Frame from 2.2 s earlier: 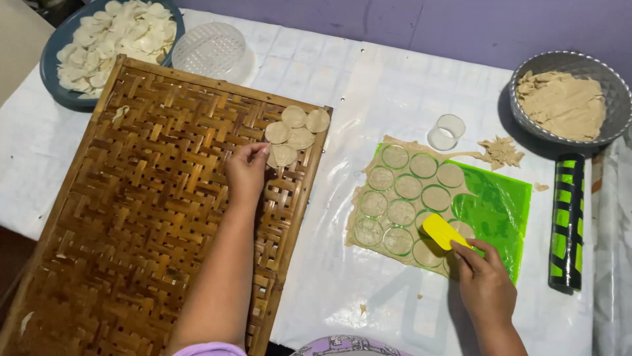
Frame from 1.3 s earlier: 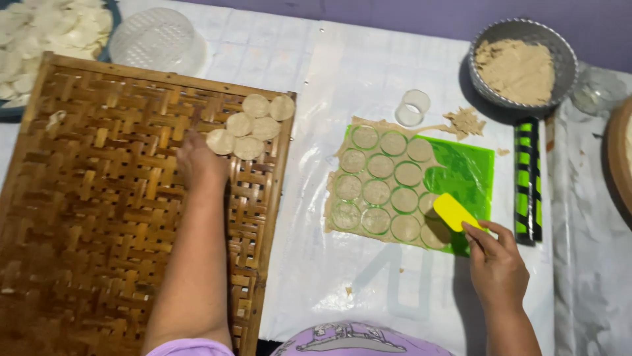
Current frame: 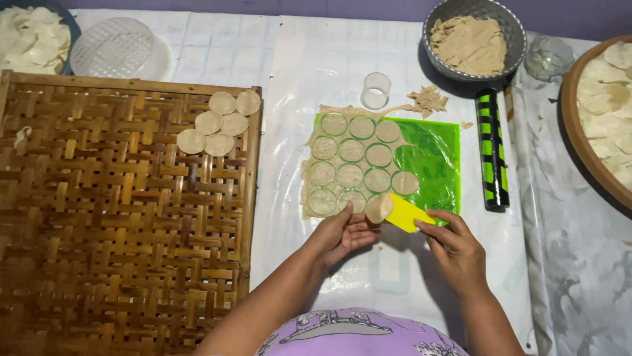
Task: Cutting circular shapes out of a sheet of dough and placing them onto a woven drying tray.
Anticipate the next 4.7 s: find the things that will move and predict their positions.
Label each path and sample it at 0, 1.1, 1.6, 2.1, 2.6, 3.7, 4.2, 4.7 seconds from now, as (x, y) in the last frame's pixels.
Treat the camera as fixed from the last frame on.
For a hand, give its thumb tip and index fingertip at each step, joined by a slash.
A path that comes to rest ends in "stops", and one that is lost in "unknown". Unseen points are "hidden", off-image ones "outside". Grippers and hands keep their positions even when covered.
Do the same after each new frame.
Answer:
yellow spatula: (407, 215) (381, 223) (383, 217) (421, 212) (416, 197) (379, 211) (391, 203) (426, 194)
round dough disc: (378, 208) (191, 130) (180, 129) stops
round dough disc: (404, 182) (404, 182) (404, 182) (404, 182) (397, 184) (206, 122) (197, 111) (197, 109)
left hand: (349, 203)/(370, 217) (183, 136)/(183, 131) (168, 132)/(169, 128) (243, 170)/(234, 151) (333, 206)/(334, 192) (198, 117)/(199, 111) (183, 105)/(187, 102) (264, 163)/(251, 140)
right hand: (429, 239)/(418, 224) (403, 245)/(392, 232) (402, 237)/(395, 227) (432, 231)/(424, 225) (431, 218)/(422, 207) (399, 231)/(389, 220) (409, 224)/(402, 212) (436, 214)/(429, 206)

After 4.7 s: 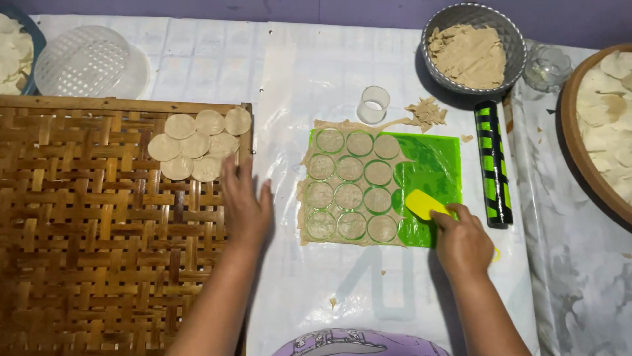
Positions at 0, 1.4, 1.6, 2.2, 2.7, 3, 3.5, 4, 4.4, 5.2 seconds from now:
yellow spatula: (429, 207) (436, 125) (451, 148) (429, 219) (443, 234) (420, 248) (391, 247) (362, 258) (445, 151) (439, 188)
small dough scrap: hidden hidden hidden (404, 234) (421, 234) (401, 243) (373, 242) (341, 256) (430, 133) hidden
left hand: (265, 182)/(249, 158) (311, 208)/(299, 191) (311, 209)/(300, 192) (312, 209)/(300, 192) (310, 209)/(300, 193) (309, 209)/(299, 193) (307, 209)/(298, 194) (308, 210)/(299, 195) (309, 212)/(299, 196) (305, 208)/(296, 193)
right hand: (440, 227)/(432, 219) (446, 130)/(440, 136) (458, 154)/(454, 162) (446, 233)/(440, 226) (460, 248)/(453, 240) (436, 257)/(431, 253) (406, 257)/(400, 250) (381, 265)/(369, 258) (454, 172)/(460, 152) (453, 213)/(445, 192)

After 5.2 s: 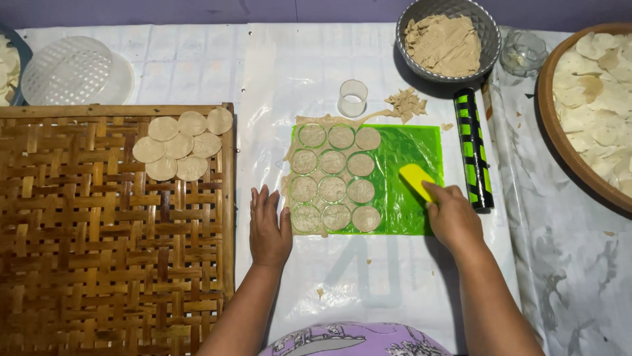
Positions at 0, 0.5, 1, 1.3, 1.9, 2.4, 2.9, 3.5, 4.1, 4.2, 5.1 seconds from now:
yellow spatula: (419, 183) (392, 232) (381, 226) (353, 238) (351, 238) (351, 237) (385, 218) (366, 210) (335, 232) (334, 231) (350, 228)
round dough disc: (366, 219) (366, 219) (360, 217) (328, 233) (185, 210) (120, 181) (106, 182) stops
round dough disc: (360, 191) (360, 191) (360, 191) (360, 191) (360, 191) (360, 191) (360, 191) (349, 199) (298, 224) (268, 214) (84, 160)
left hand: (287, 208)/(277, 194) (284, 211)/(275, 196) (268, 212)/(271, 197) (300, 217)/(324, 229) (185, 207)/(187, 202) (111, 178)/(114, 173) (106, 182)/(69, 165) (269, 217)/(266, 200) (293, 217)/(296, 214) (263, 209)/(264, 204) (91, 157)/(94, 149)
right hand: (433, 206)/(425, 186) (399, 252)/(399, 241) (390, 251)/(387, 233) (369, 260)/(363, 244) (364, 261)/(362, 244) (364, 261)/(361, 243) (392, 239)/(395, 226) (377, 234)/(373, 217) (353, 252)/(345, 237) (353, 252)/(346, 236) (361, 251)/(360, 234)

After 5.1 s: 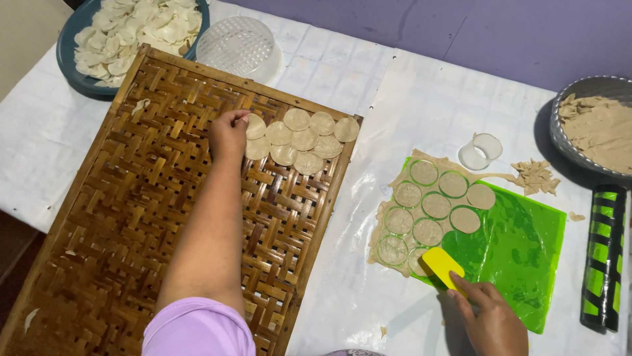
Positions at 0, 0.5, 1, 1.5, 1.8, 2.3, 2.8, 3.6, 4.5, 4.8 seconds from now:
yellow spatula: (445, 269) (452, 264) (481, 245) (452, 241) (428, 252) (432, 260) (446, 260) (496, 223) (430, 242) (419, 243)
round dough disc: (465, 220) (465, 220) (465, 220) (431, 227) (408, 230) (266, 125) (272, 112) (266, 111) stops
round dough disc: (481, 197) (481, 197) (481, 197) (481, 197) (481, 197) (481, 197) (481, 197) (481, 197) (402, 230) (355, 211)
left hand: (246, 122)/(249, 116) (239, 127)/(244, 110) (323, 172)/(310, 140) (400, 223)/(412, 232) (401, 228)/(402, 223) (268, 123)/(270, 118) (258, 108)/(264, 104) (356, 203)/(350, 173) (386, 223)/(393, 224) (350, 208)/(351, 204)
right hand: (453, 298)/(454, 279) (459, 292)/(460, 275) (480, 266)/(482, 256) (457, 270)/(459, 250) (440, 280)/(439, 263) (442, 289)/(441, 271) (453, 288)/(454, 270) (500, 241)/(492, 237) (440, 272)/(435, 253) (428, 268)/(428, 252)

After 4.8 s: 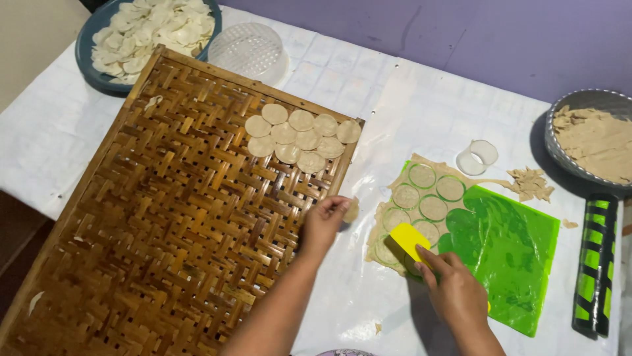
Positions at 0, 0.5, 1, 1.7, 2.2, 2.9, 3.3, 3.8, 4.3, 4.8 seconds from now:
yellow spatula: (412, 243) (421, 250) (424, 246) (459, 214) (481, 187) (433, 153) (408, 181) (540, 198) (530, 179) (521, 216)
round dough disc: (351, 210) (244, 140) (233, 136) stops
long dough scrap strip: (441, 168) (441, 168) (441, 168) (441, 168) (441, 168) (424, 155) (408, 182) (519, 199) (510, 189) (504, 193)
left hand: (346, 207)/(348, 203) (233, 139)/(236, 133) (215, 137)/(220, 118) (362, 230)/(355, 202) (365, 231)/(357, 207) (366, 230)/(357, 207) stops
right hand: (419, 268)/(420, 253) (430, 275)/(430, 259) (430, 272)/(432, 257) (463, 233)/(464, 222) (485, 203)/(481, 197) (437, 170)/(434, 163) (425, 197)/(419, 184) (559, 223)/(551, 203) (534, 202)/(537, 186) (533, 242)/(533, 232)

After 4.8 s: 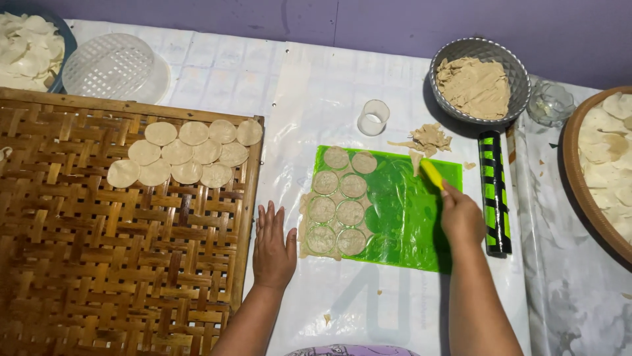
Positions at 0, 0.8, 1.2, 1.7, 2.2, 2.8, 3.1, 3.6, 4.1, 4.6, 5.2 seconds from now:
yellow spatula: (433, 175) (380, 173) (337, 213) (329, 215) (343, 216) (352, 210) (358, 210) (395, 200) (375, 198) (369, 162) (394, 158)
round dough disc: (363, 162) (362, 164) (310, 209) (231, 183) (153, 123) (137, 122) (130, 123) stops
small dough scrap: hidden hidden hidden hidden hidden hidden hidden hidden (346, 166) (350, 161) (374, 152)
left hand: (295, 229)/(282, 209) (286, 231)/(279, 212) (287, 195)/(308, 201) (219, 186)/(222, 181) (141, 126)/(141, 118) (126, 139)/(129, 116) (125, 141)/(110, 114) (209, 170)/(192, 139) (291, 225)/(280, 204) (295, 224)/(284, 204) (301, 225)/(291, 204)
right hand: (447, 196)/(445, 186) (395, 190)/(388, 179) (361, 227)/(350, 215) (351, 229)/(342, 217) (367, 235)/(358, 219) (373, 229)/(367, 215) (379, 231)/(373, 216) (411, 219)/(407, 208) (392, 212)/(389, 205) (385, 169)/(376, 168) (412, 176)/(412, 160)

